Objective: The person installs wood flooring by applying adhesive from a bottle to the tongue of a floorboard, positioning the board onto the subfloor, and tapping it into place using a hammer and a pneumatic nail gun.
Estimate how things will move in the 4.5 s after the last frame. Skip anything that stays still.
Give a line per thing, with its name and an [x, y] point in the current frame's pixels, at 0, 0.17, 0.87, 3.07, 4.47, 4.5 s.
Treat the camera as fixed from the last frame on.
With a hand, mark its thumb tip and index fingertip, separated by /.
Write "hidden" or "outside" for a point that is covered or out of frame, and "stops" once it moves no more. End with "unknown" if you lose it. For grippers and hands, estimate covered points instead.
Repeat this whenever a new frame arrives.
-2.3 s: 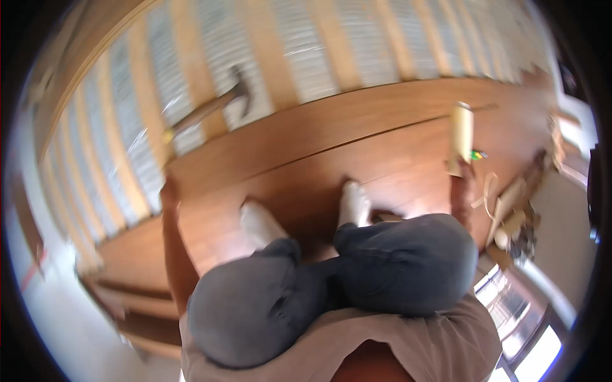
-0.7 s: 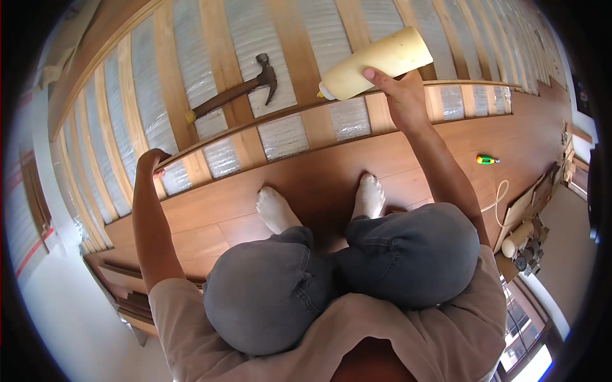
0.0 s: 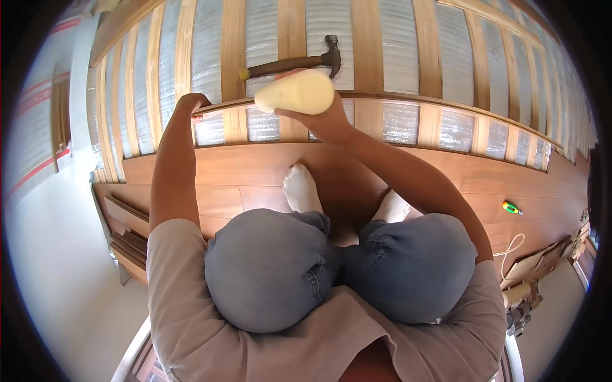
cream plastic glue bottle: [296, 93] [323, 84] [539, 129] [553, 182] [517, 198] [517, 201]
long brown floorboard: [368, 95] [382, 96] [391, 97] [390, 101] [405, 99] [406, 100]
left hand: [212, 108]/[203, 113] [214, 108]/[206, 112] [204, 105]/[197, 115] [213, 111]/[213, 104] stops
right hand: [291, 111]/[299, 78] [305, 103]/[318, 75] [528, 126]/[532, 122] [546, 175]/[544, 168] [502, 188]/[499, 180] [501, 188]/[498, 181]

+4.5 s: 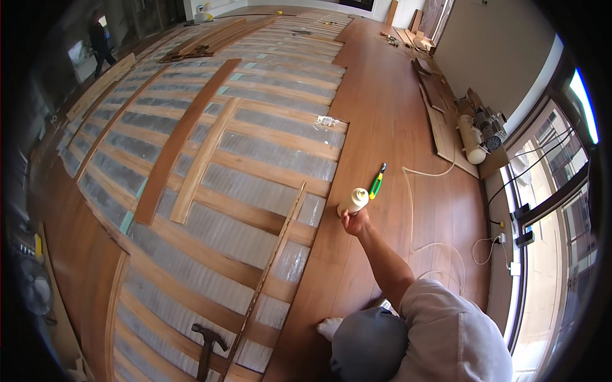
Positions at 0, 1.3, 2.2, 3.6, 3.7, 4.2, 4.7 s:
long brown floorboard: [265, 275] [281, 267] [290, 270] [285, 273] [283, 270] [280, 295] [280, 295]
claw hammer: [207, 351] [207, 351] [207, 351] [205, 352] [203, 352] [186, 325] [219, 268]
left hand: outside outside outside [212, 347]/[202, 338] [209, 347]/[201, 342] [193, 309]/[191, 311] [230, 257]/[224, 260]
right hand: [353, 199]/[344, 204] [292, 261]/[286, 264] [304, 257]/[306, 267] [293, 256]/[296, 233] [293, 257]/[296, 234] unknown

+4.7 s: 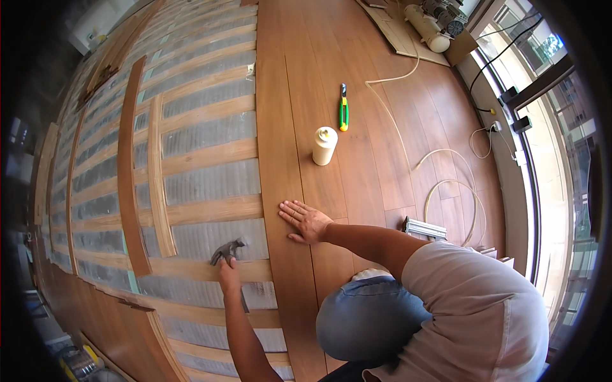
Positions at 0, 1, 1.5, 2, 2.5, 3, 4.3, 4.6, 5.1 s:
claw hammer: [232, 272] [250, 269] [251, 339] [265, 304] [267, 236] [227, 227] [242, 249] [255, 243] [265, 313]
left hand: [236, 257]/[232, 262] [250, 269]/[242, 271] [252, 340]/[248, 344] [250, 325]/[249, 323] [295, 345]/[282, 350] [293, 348]/[283, 350] [298, 349]/[286, 352] [297, 348]/[285, 351] [279, 339]/[272, 327]
right hand: [293, 233]/[284, 209] [291, 229]/[282, 208] [291, 224]/[281, 205] [282, 271]/[272, 255] [257, 266]/[255, 260] [231, 246]/[226, 241] [248, 273]/[247, 271] [258, 272]/[256, 272] [246, 322]/[255, 320]

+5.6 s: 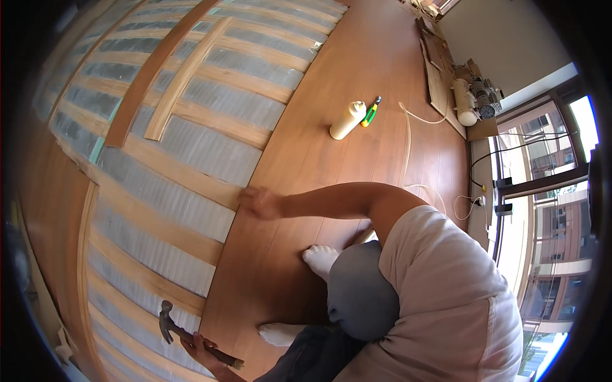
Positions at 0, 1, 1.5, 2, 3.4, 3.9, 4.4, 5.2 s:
claw hammer: [193, 341] [214, 367] hidden hidden [203, 371] stops
thin cream air hose: [407, 181] [407, 181] [407, 181] [407, 181] [407, 181] [407, 181] [407, 181] [415, 249]
left hand: [196, 334]/[187, 332] [235, 372]/[229, 371] [226, 373]/[223, 372] [211, 369]/[207, 369] unknown
right hand: [243, 214]/[236, 204] [276, 172]/[275, 152] [272, 182]/[271, 157] [282, 195]/[279, 168] [388, 262]/[389, 245] [364, 229]/[366, 216] [379, 238]/[381, 229] [308, 209]/[319, 203]

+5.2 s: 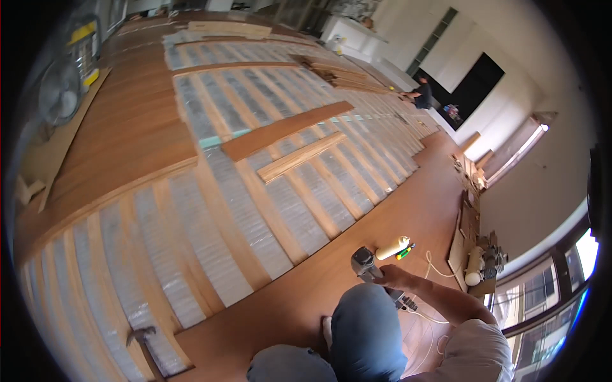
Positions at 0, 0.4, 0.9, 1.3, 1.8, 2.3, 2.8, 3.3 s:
silver pneumatic nail gun: [378, 277] [308, 265] [203, 318] [199, 323] [197, 315] [200, 319] [209, 262] [219, 262]
thin cream air hose: [430, 319] [392, 270] [243, 307] [224, 309] [222, 296] [243, 301] [274, 318] [301, 320]
right hand: [375, 282]/[379, 284] [297, 284]/[297, 280] [187, 343]/[188, 344] [182, 348]/[186, 349] [184, 343]/[186, 343] [185, 340]/[188, 339] [202, 262]/[208, 264] [224, 252]/[226, 257]

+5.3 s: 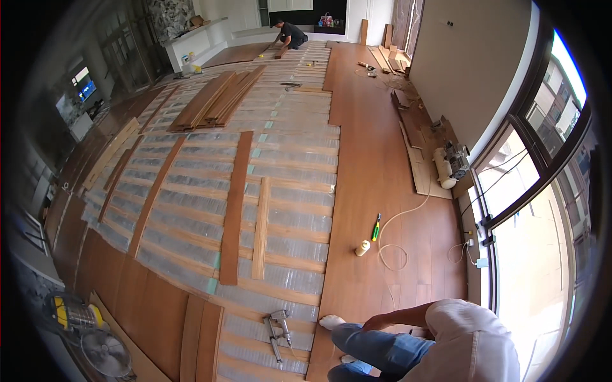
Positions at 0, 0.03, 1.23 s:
left hand: [332, 379]/[331, 377] [333, 378]/[332, 377] [410, 303]/[404, 302]
right hand: [352, 326]/[353, 329] [360, 328]/[360, 331] [499, 252]/[497, 255]

